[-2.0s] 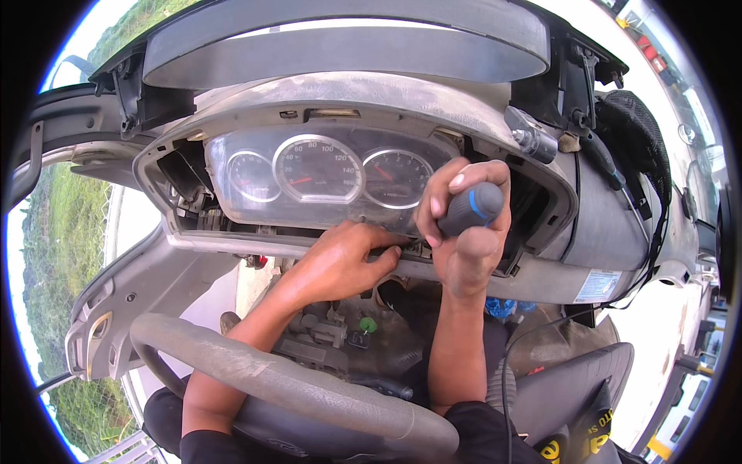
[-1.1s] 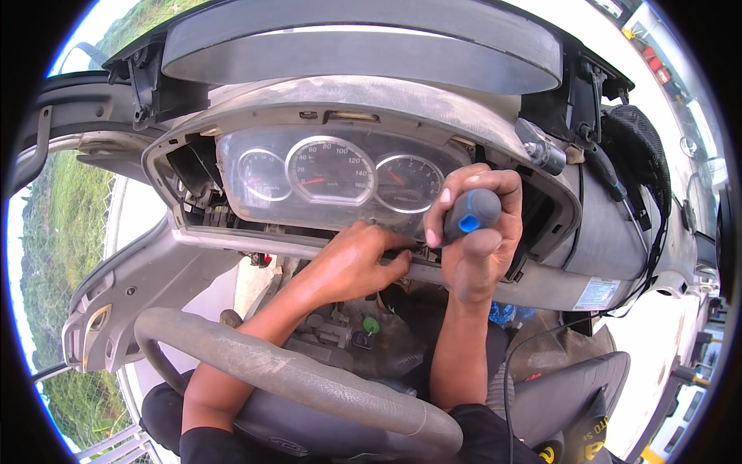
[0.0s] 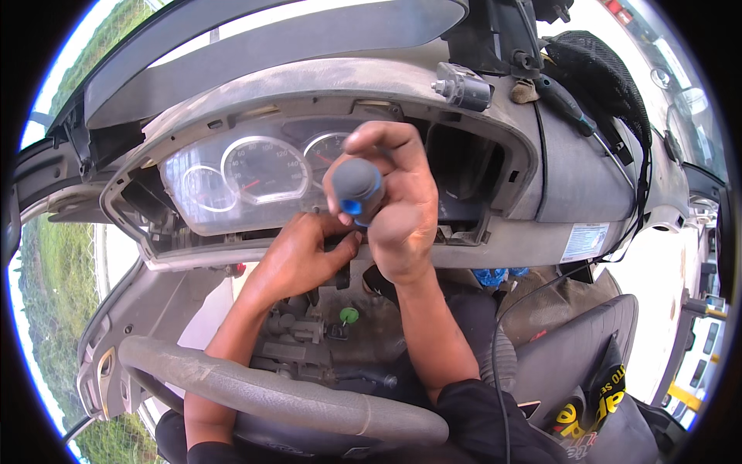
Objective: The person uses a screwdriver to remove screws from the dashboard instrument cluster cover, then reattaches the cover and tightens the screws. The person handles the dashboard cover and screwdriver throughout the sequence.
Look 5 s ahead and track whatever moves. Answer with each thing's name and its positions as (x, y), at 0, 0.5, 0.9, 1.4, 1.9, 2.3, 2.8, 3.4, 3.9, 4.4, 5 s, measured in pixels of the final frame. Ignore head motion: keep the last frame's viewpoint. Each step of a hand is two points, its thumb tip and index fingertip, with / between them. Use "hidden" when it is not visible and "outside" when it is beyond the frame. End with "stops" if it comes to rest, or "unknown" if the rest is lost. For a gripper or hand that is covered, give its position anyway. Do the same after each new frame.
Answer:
black and blue screwdriver: (358, 193) (382, 177) (381, 183) (383, 184) (365, 190) (386, 188) (378, 181) (380, 182) (387, 195) (402, 156) (375, 164)
left hand: (353, 240)/(349, 238) (359, 239)/(360, 232) (358, 242)/(358, 232) (358, 242)/(360, 232) (358, 241)/(362, 232) (359, 242)/(363, 233) (359, 243)/(361, 235) (358, 243)/(360, 236) (360, 243)/(363, 233) (358, 243)/(362, 232) (347, 236)/(358, 217)
right hand: (405, 199)/(338, 142) (449, 193)/(360, 131) (442, 203)/(353, 137) (454, 172)/(356, 146) (418, 196)/(340, 132) (476, 179)/(358, 120) (421, 201)/(361, 113) (432, 175)/(357, 129) (451, 179)/(364, 138) (386, 176)/(367, 137) (367, 189)/(357, 127)

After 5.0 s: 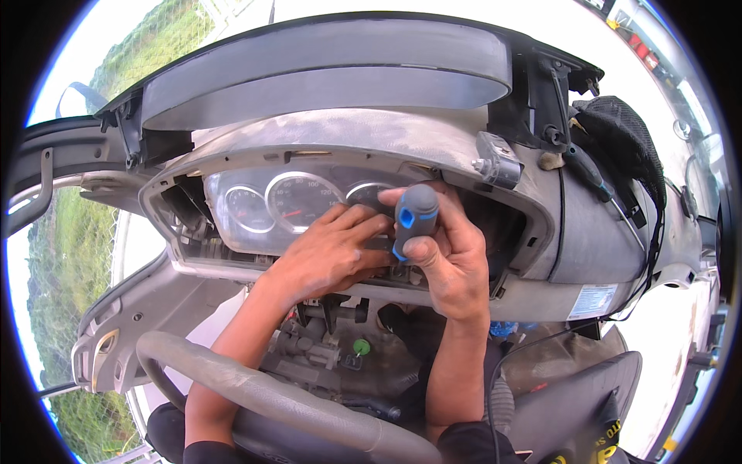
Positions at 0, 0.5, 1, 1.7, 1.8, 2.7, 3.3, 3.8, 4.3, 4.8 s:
black and blue screwdriver: (413, 220) (388, 238) (405, 243) (410, 238) (403, 242) (410, 251) (423, 243) (507, 249) (517, 260) (479, 245)
left hand: (374, 276)/(386, 260) (381, 270)/(405, 243) (382, 265)/(390, 255) (390, 267)/(401, 259) (389, 268)/(398, 259) (392, 267)/(402, 257) (396, 270)/(406, 263) (392, 276)/(401, 272) stops
right hand: (405, 244)/(400, 182) (398, 284)/(396, 210) (389, 262)/(401, 208) (390, 265)/(412, 196) (389, 273)/(404, 201) (382, 270)/(414, 205) (419, 249)/(456, 204) (563, 242)/(582, 194) (576, 267)/(591, 203) (506, 246)/(549, 192)

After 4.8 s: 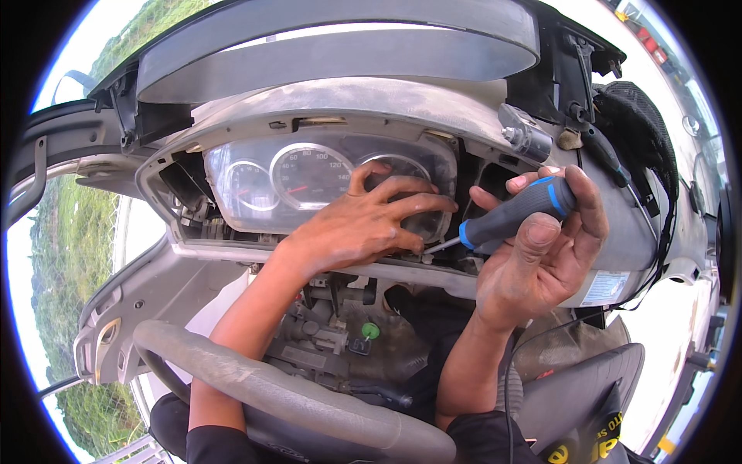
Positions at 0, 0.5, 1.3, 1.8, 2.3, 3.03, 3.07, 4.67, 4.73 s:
black and blue screwdriver: (506, 220) (535, 241) (440, 276) (443, 275) (449, 285) (496, 390) (495, 402) hidden hidden
small metal screw: (425, 255) (425, 255) hidden hidden (433, 212) (456, 360) (458, 375) hidden hidden
left hand: (403, 251)/(410, 250) (401, 251)/(412, 252) (393, 253)/(414, 249) (403, 251)/(416, 247) (423, 214)/(421, 198) (416, 271)/(409, 240) (415, 273)/(407, 243) (399, 292)/(405, 251) (399, 293)/(406, 252)
right hand: (537, 222)/(576, 168) (602, 239)/(586, 166) (457, 204)/(451, 225) (464, 193)/(451, 213) (435, 213)/(430, 211) (476, 365)/(468, 372) (477, 382)/(473, 384) (454, 436)/(456, 436) (456, 435)/(458, 435)

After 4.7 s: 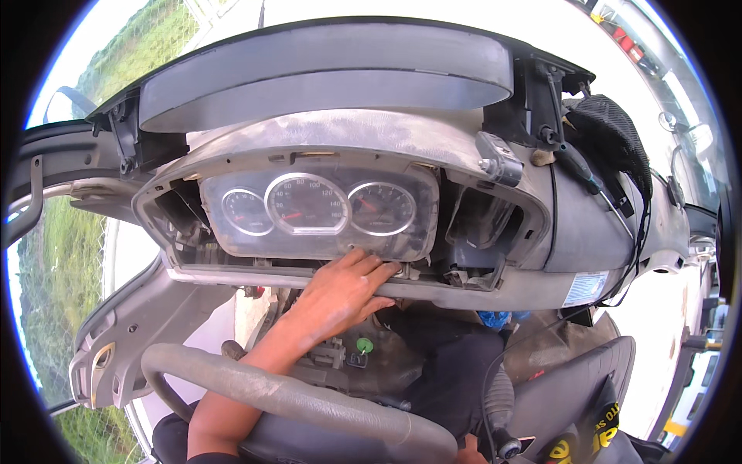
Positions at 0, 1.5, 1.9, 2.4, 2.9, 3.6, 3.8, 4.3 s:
black and blue screwdriver: hidden (406, 281) (203, 218) (212, 212) (221, 203) (217, 220) (217, 219) (214, 226)
left hand: (391, 303)/(395, 265) (228, 263)/(238, 259) (224, 262)/(234, 257) (248, 258)/(246, 251) (252, 266)/(252, 266) (246, 273)/(251, 268) stops
right hand: (455, 438)/(457, 438) (379, 292)/(387, 244) (197, 258)/(179, 199) (211, 235)/(188, 192) (215, 231)/(193, 175) (224, 242)/(191, 194) (224, 243)/(191, 195) (224, 248)/(187, 205)

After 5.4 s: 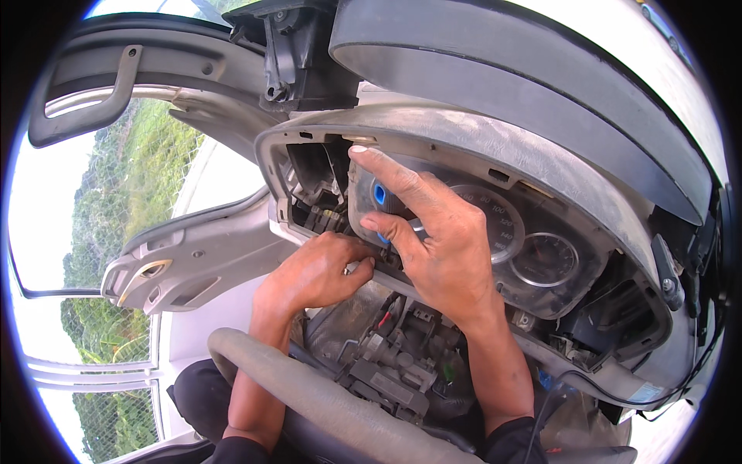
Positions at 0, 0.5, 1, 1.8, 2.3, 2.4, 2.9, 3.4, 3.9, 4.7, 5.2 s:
black and blue screwdriver: (386, 202) (386, 204) (383, 213) (356, 221) (344, 230) (338, 213) (311, 225) (318, 230) (312, 228) (338, 218) (327, 227)
left hand: (364, 270)/(368, 265) (363, 269)/(368, 264) (364, 269)/(373, 262) (351, 246)/(354, 168) (346, 231)/(356, 196) (340, 235)/(349, 204) (354, 252)/(366, 239) (369, 256)/(377, 244) (359, 265)/(363, 256) (367, 264)/(367, 254) (365, 267)/(365, 256)
right hand: (373, 225)/(363, 150) (371, 225)/(362, 151) (373, 232)/(348, 166) (331, 195)/(330, 184) (302, 150)/(337, 216) (309, 146)/(311, 186) (288, 188)/(301, 188) (322, 208)/(315, 189) (276, 208)/(287, 190) (334, 184)/(311, 168) (330, 197)/(307, 179)

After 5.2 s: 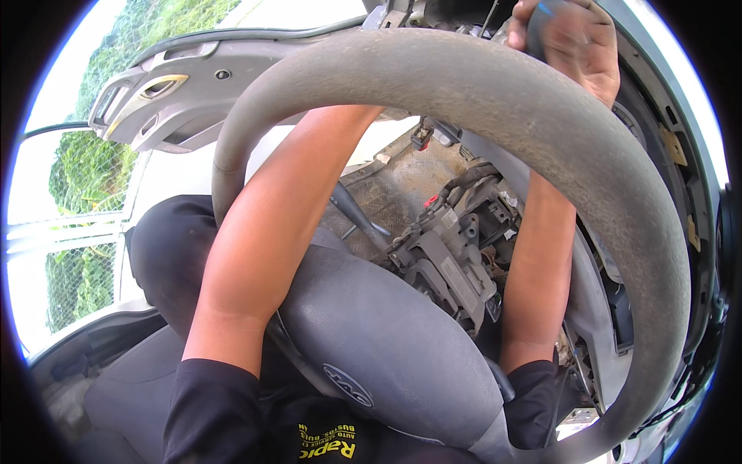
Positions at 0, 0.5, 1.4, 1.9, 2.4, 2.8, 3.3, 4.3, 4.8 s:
black and blue screwdriver: (547, 32) (532, 48) (534, 47) (529, 43) (558, 55) (542, 46) (537, 49) (550, 48) (548, 44)
left hand: (467, 128)/(466, 117) (465, 129)/(464, 117) (467, 127)/(470, 121) (468, 121)/(467, 120) (478, 122)/(468, 118) (475, 125)/(465, 113) (458, 121)/(467, 112) (479, 118)/(471, 112) (479, 118)/(472, 110)
right hand: (614, 12)/outside (601, 5)/outside (562, 18)/outside (565, 10)/outside (609, 22)/(544, 6) (557, 0)/outside (525, 1)/outside (520, 19)/outside (516, 24)/outside

